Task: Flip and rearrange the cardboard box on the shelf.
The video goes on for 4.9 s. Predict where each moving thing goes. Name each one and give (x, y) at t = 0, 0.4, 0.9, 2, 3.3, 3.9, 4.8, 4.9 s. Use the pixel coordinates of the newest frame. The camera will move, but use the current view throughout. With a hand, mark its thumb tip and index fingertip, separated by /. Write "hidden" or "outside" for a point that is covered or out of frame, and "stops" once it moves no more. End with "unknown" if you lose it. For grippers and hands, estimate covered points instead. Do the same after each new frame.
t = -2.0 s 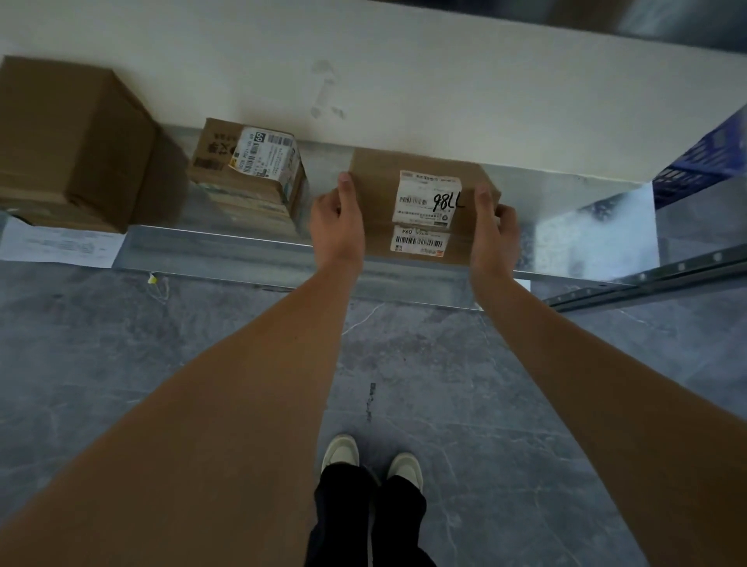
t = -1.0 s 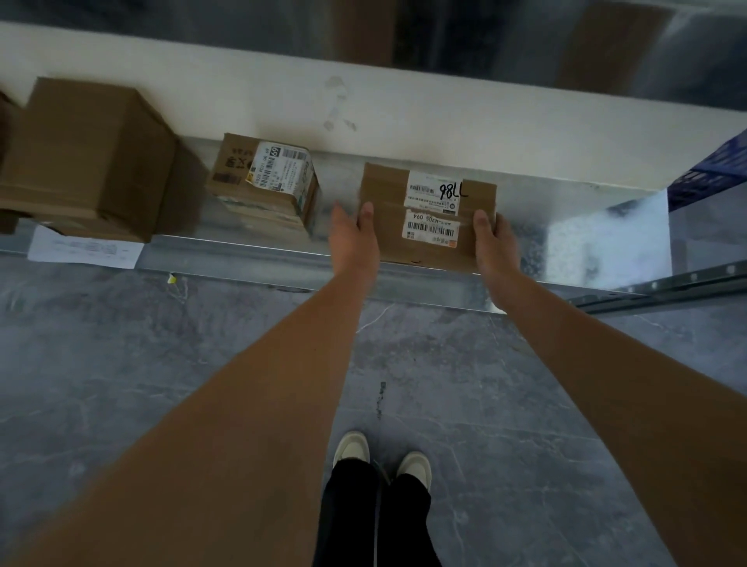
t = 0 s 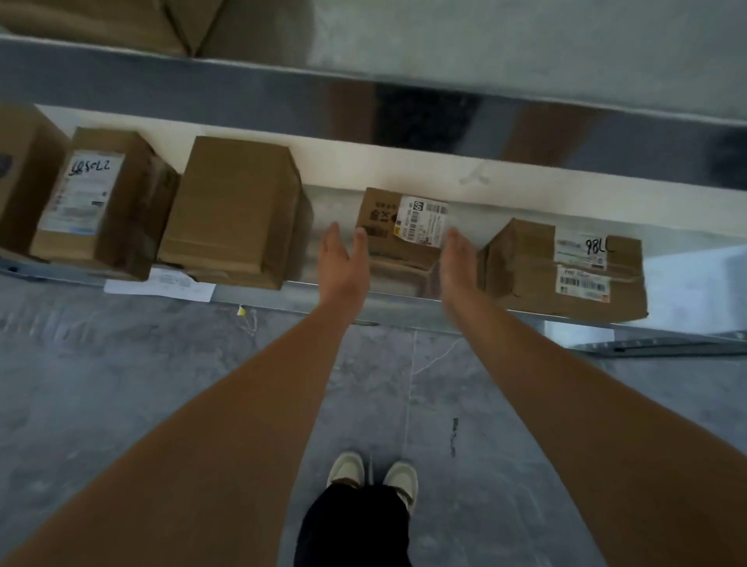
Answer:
small cardboard box with barcode label: (403, 230) (400, 232) (397, 258) (414, 233) stops
left hand: (359, 229)/(334, 221) (370, 242)/(356, 227) (360, 238)/(387, 244) (376, 223)/(400, 243) (125, 187)/(134, 177) (156, 189)/(189, 202) (192, 199)/(208, 209) (172, 191)/(204, 207)
right hand: (453, 231)/(434, 234) (455, 207)/(432, 221) (431, 255)/(403, 265) (441, 234)/(423, 226) (277, 228)/(302, 214) (278, 213)/(276, 221) (277, 233)/(273, 224) (268, 213)/(254, 221)

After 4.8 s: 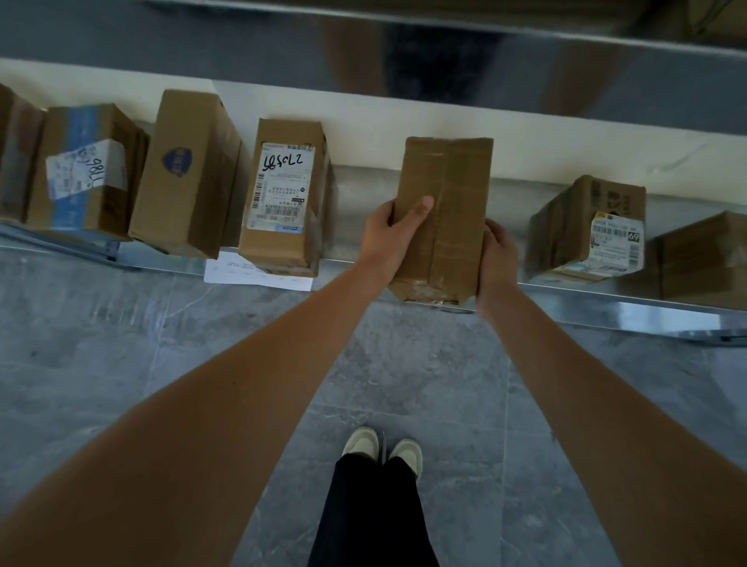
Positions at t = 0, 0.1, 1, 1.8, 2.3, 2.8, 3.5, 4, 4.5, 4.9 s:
large cardboard box with label marked 太阳星: (441, 219) (437, 215) (445, 235) (451, 212) stops
narrow cardboard box with label marked 270585: (286, 194) (286, 194) (286, 194) (286, 194) (286, 194) (286, 193) (269, 194) (289, 195) (274, 189) (274, 189)
left hand: (428, 198)/(417, 207) (406, 190)/(413, 204) (384, 209)/(388, 208) (400, 195)/(414, 192) (234, 147)/(236, 133) (234, 183)/(277, 194) (208, 194)/(247, 190) (230, 169)/(277, 184) (94, 157)/(122, 172) (113, 168)/(173, 183)
right hand: (480, 229)/(470, 220) (484, 210)/(456, 218) (503, 240)/(503, 224) (482, 207)/(475, 219) (432, 202)/(446, 189) (307, 187)/(294, 196) (290, 212)/(300, 199) (318, 196)/(319, 197) (194, 171)/(228, 175) (168, 164)/(205, 175)

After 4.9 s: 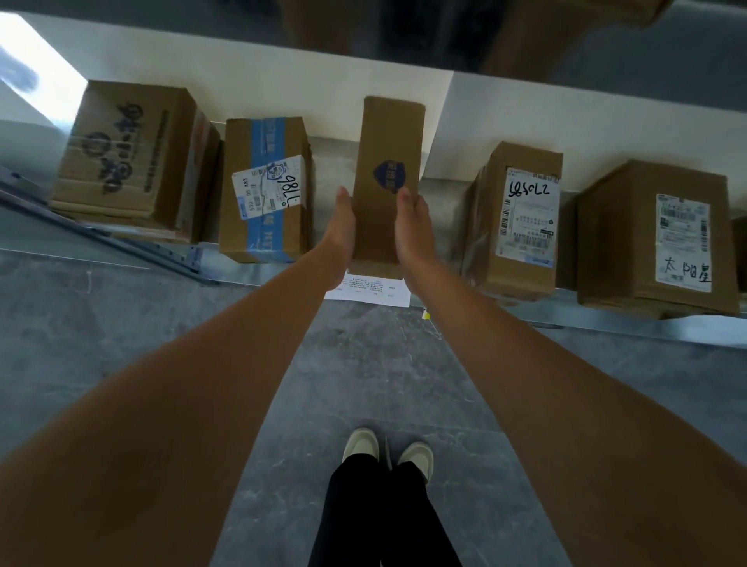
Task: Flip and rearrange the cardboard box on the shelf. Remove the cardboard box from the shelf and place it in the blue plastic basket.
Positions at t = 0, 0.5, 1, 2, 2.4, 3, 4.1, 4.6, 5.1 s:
long cardboard box with blue shield logo and 超期 label: (386, 186) (403, 194) (378, 201) (385, 192) (403, 208) (556, 345) hidden hidden hidden
left hand: (341, 188)/(376, 202) (349, 211)/(378, 206) (334, 196)/(360, 221) (339, 200)/(354, 183) (346, 211)/(360, 198) (480, 345)/(503, 332) unknown
right hand: (402, 186)/(407, 194) (362, 214)/(419, 212) (393, 203)/(391, 216) (413, 204)/(393, 207) (440, 215)/(411, 219) (649, 410)/(582, 361) unknown

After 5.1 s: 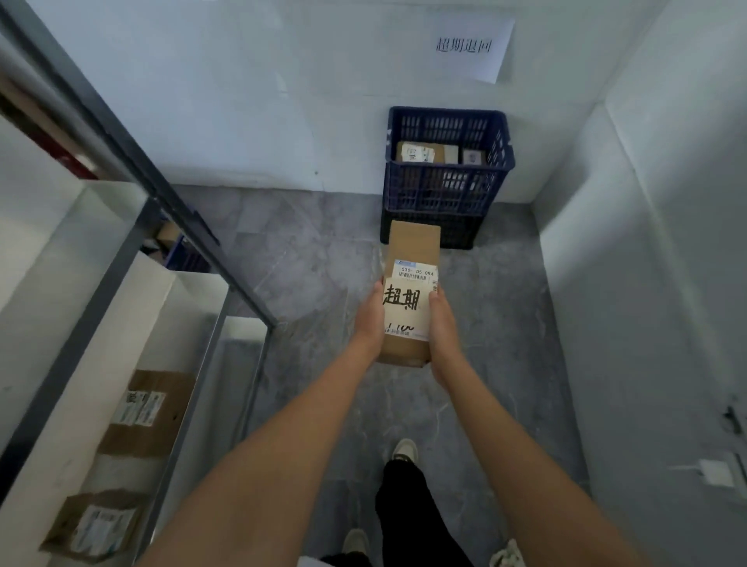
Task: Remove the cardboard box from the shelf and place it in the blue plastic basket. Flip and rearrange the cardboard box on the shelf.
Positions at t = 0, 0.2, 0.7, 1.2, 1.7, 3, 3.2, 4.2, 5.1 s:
long cardboard box with blue shield logo and 超期 label: (410, 293) (438, 232) (453, 135) (483, 95) (493, 82) (484, 140) (485, 139) (497, 76) hidden
left hand: (382, 281)/(407, 289) (409, 231)/(430, 239) (432, 145)/(449, 149) (471, 100)/(463, 124) (481, 89)/(477, 103) (476, 148)/(468, 155) (475, 147)/(469, 154) (444, 61)/(426, 54) (298, 180)/(255, 185)
right hand: (431, 294)/(421, 281) (455, 243)/(445, 233) (466, 154)/(459, 153) (496, 109)/(487, 112) (502, 95)/(496, 105) (485, 145)/(486, 154) (488, 144)/(490, 149) (453, 61)/(455, 51) (305, 173)/(283, 157)

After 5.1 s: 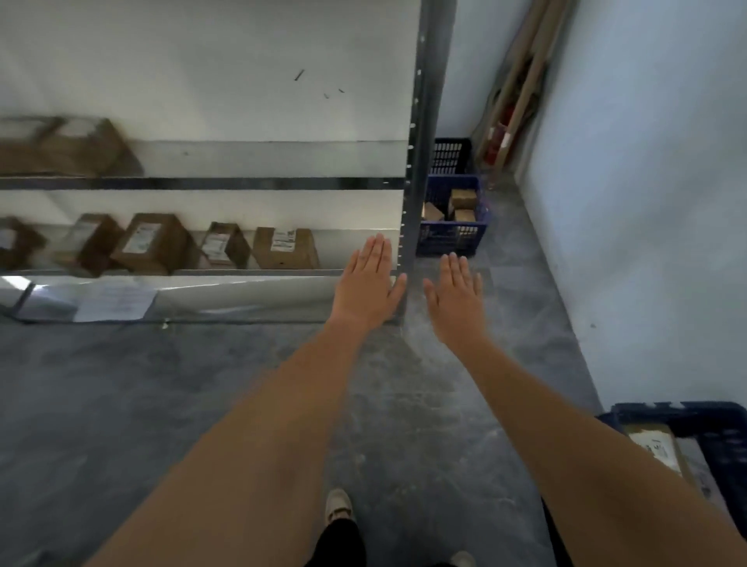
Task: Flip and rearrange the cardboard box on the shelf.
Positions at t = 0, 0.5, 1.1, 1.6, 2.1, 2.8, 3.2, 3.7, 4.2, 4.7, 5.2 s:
cardboard box with blue tape: (14, 242) (14, 242) (14, 242) (14, 242) (14, 242) (14, 242) (14, 242) (1, 245) (8, 249) outside outside
left hand: (403, 273)/(384, 237) (212, 245)/(194, 223) (43, 219)/(21, 208) outside outside outside outside outside outside outside outside
right hand: (428, 280)/(449, 255) (250, 241)/(270, 218) (84, 221)/(102, 202) outside outside outside outside/(11, 233) (1, 216)/(16, 217) (31, 242)/(47, 244) (22, 232)/(39, 246) (35, 232)/(50, 235)

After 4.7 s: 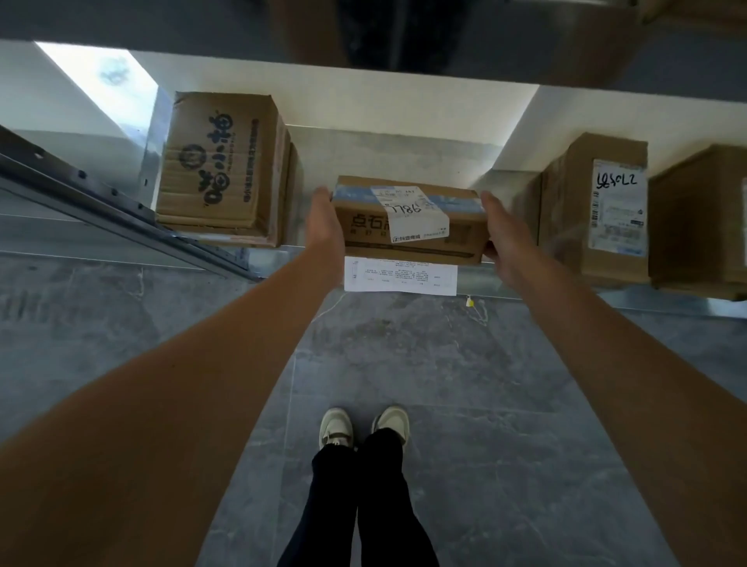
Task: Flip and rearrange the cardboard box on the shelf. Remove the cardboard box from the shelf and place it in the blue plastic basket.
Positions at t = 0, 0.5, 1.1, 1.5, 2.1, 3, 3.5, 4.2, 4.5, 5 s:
cardboard box with blue tape: (410, 220) (426, 190) (431, 195) stops
cardboard box with 喵小柚 logo print: (223, 167) (223, 167) (223, 167) (223, 167) (253, 176) (267, 190) (249, 180) (262, 203) (240, 209) (301, 241)
left hand: (327, 194)/(361, 203) (350, 194)/(360, 200) (329, 230)/(334, 226) (213, 260)/(188, 252) (161, 187)/(196, 170) (136, 199)/(193, 191) (117, 191)/(153, 173) (156, 163)/(176, 146) (132, 130)/(158, 158) (195, 186)/(247, 188)
right hand: (478, 188)/(468, 213) (488, 185)/(489, 187) (505, 155)/(535, 149) (265, 94)/(285, 85) (317, 159)/(319, 172) (325, 134)/(341, 159) (333, 145)/(313, 166) (350, 197)/(327, 228) (310, 234)/(298, 252) (359, 225)/(332, 233)

